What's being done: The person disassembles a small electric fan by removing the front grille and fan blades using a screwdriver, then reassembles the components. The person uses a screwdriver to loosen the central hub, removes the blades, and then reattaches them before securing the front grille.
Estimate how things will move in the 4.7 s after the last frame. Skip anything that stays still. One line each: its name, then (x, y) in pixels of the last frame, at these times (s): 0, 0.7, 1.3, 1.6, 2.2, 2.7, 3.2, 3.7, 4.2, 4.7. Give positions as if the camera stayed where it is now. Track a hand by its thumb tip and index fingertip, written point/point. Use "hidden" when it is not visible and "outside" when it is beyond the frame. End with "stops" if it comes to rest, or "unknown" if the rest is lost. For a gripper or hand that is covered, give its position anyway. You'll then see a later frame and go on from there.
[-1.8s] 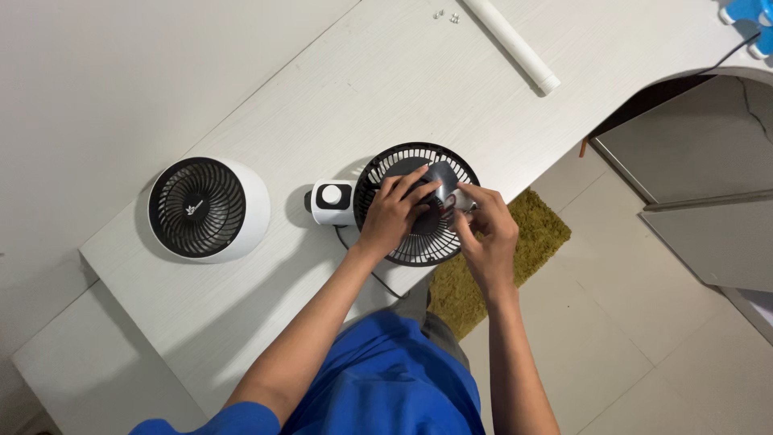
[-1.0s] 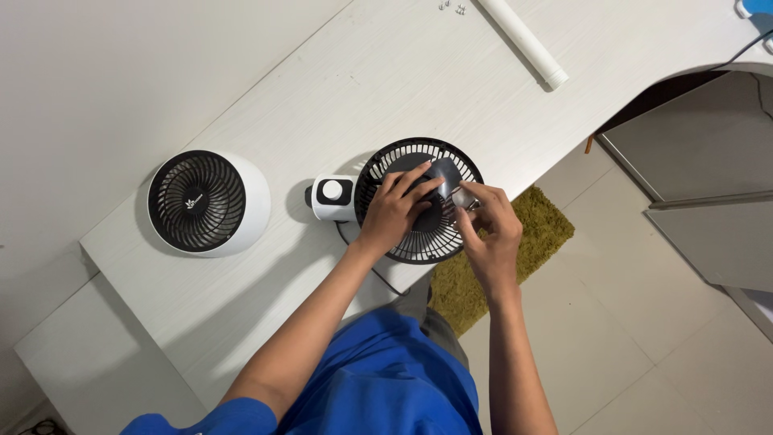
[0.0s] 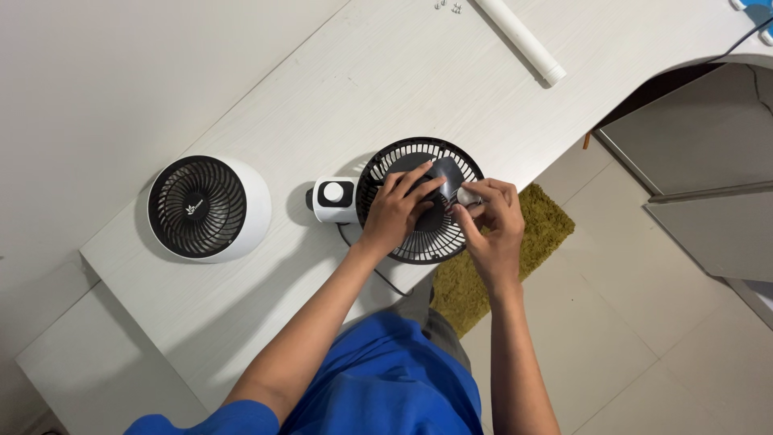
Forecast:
right hand: (457, 207)/(464, 189) (464, 205)/(464, 184) (456, 205)/(461, 188) (462, 204)/(464, 183) (455, 205)/(461, 187) (464, 208)/(463, 188) (474, 212)/(465, 190) (462, 211)/(465, 184) (466, 210)/(463, 188) (454, 208)/(459, 186)

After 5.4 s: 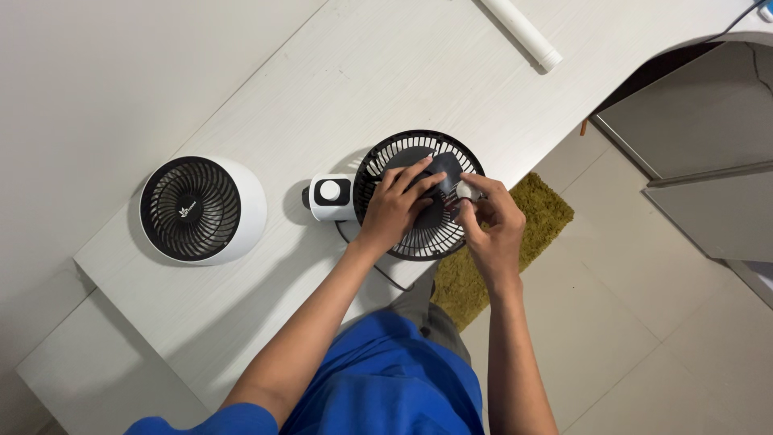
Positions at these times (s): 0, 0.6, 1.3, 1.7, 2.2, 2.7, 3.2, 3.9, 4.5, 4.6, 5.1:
fan body with black rear grille and blades: (417, 195) (418, 195) (417, 195) (417, 193) (416, 194) (422, 198) (420, 201) (410, 206) (385, 200) (384, 203) (393, 205)
red and white screwdriver: (460, 197) (461, 197) (464, 193) (465, 203) (480, 217) (547, 196) (491, 171) (483, 241) (448, 246) (458, 233) (470, 212)
left hand: (431, 201)/(443, 175) (431, 202)/(444, 177) (430, 203)/(443, 177) (430, 200)/(442, 173) (432, 200)/(440, 173) (435, 208)/(436, 176) (435, 214)/(433, 181) (423, 212)/(430, 180) (385, 213)/(377, 181) (385, 215)/(370, 184) (393, 224)/(350, 188)
right hand: (461, 201)/(462, 178) (454, 203)/(460, 186) (459, 204)/(466, 177) (455, 209)/(463, 188) (469, 220)/(478, 201) (537, 188)/(540, 176) (476, 174)/(478, 174) (472, 228)/(475, 240) (430, 234)/(440, 243) (440, 219)/(450, 227) (460, 206)/(461, 200)

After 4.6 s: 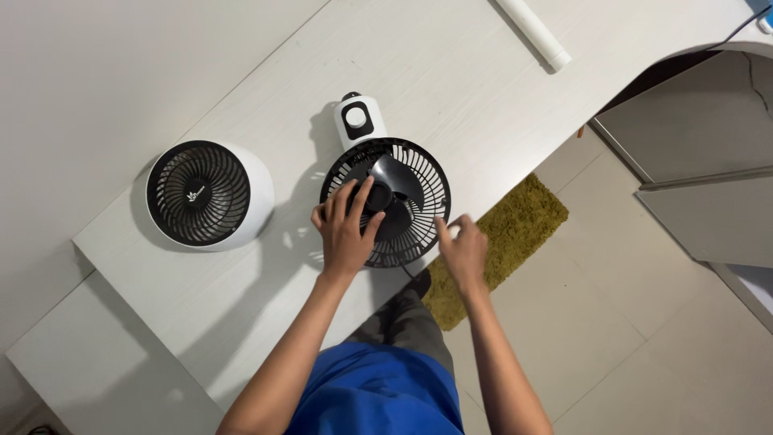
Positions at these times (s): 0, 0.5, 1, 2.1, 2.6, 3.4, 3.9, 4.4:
fan body with black rear grille and blades: (384, 201) (393, 203) (408, 193) (412, 194) stops
red and white screwdriver: (455, 233) (467, 213) (465, 249) (484, 250) (444, 230) (435, 220) (426, 212) (421, 217)
left hand: (385, 213)/(371, 182) (392, 222)/(351, 184) (395, 197)/(385, 137) (401, 195)/(427, 184) (403, 196)/(429, 186) (403, 198)/(428, 186) (411, 212)/(426, 190) (402, 203)/(428, 195)
right hand: (438, 219)/(447, 227) (459, 207)/(459, 200) (454, 233)/(454, 237) (494, 238)/(495, 238) (430, 230)/(445, 218) (416, 222)/(434, 212) (423, 216)/(434, 198) (405, 213)/(425, 203)

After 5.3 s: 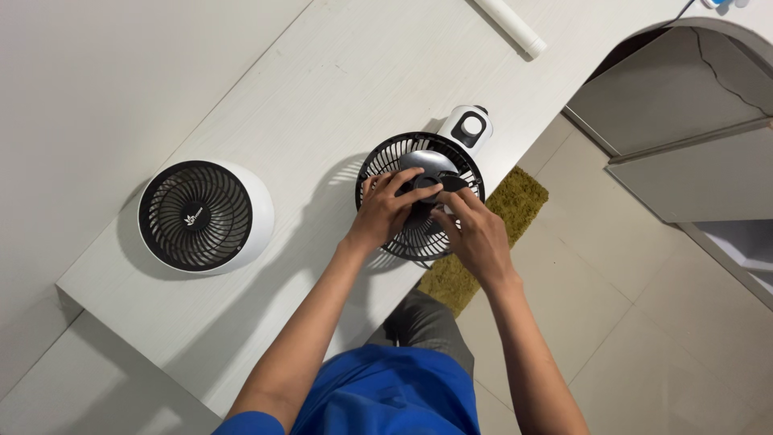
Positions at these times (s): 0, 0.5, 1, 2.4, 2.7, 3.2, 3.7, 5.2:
right hand: (433, 212)/(440, 196) (438, 212)/(441, 188) (442, 215)/(443, 192) (443, 225)/(445, 199) stops

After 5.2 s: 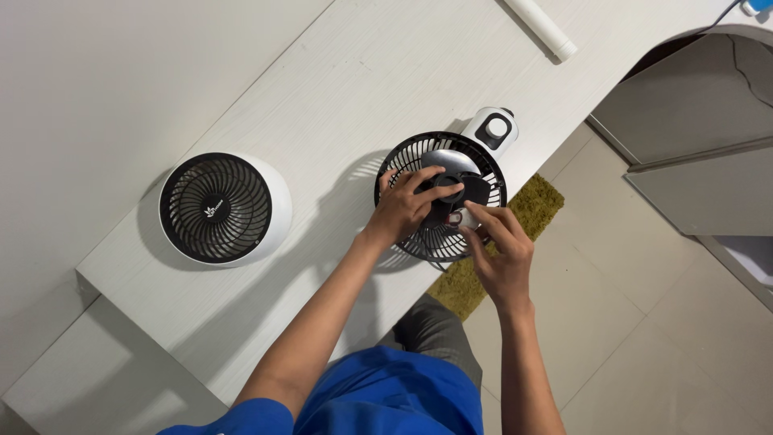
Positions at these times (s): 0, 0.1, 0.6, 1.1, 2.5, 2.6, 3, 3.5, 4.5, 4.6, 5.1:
right hand: (462, 229)/(467, 203) (459, 225)/(465, 201) (460, 222)/(467, 198) (466, 225)/(467, 200) (452, 232)/(457, 209) (451, 232)/(455, 210) (450, 231)/(453, 212) (457, 226)/(463, 205) stops

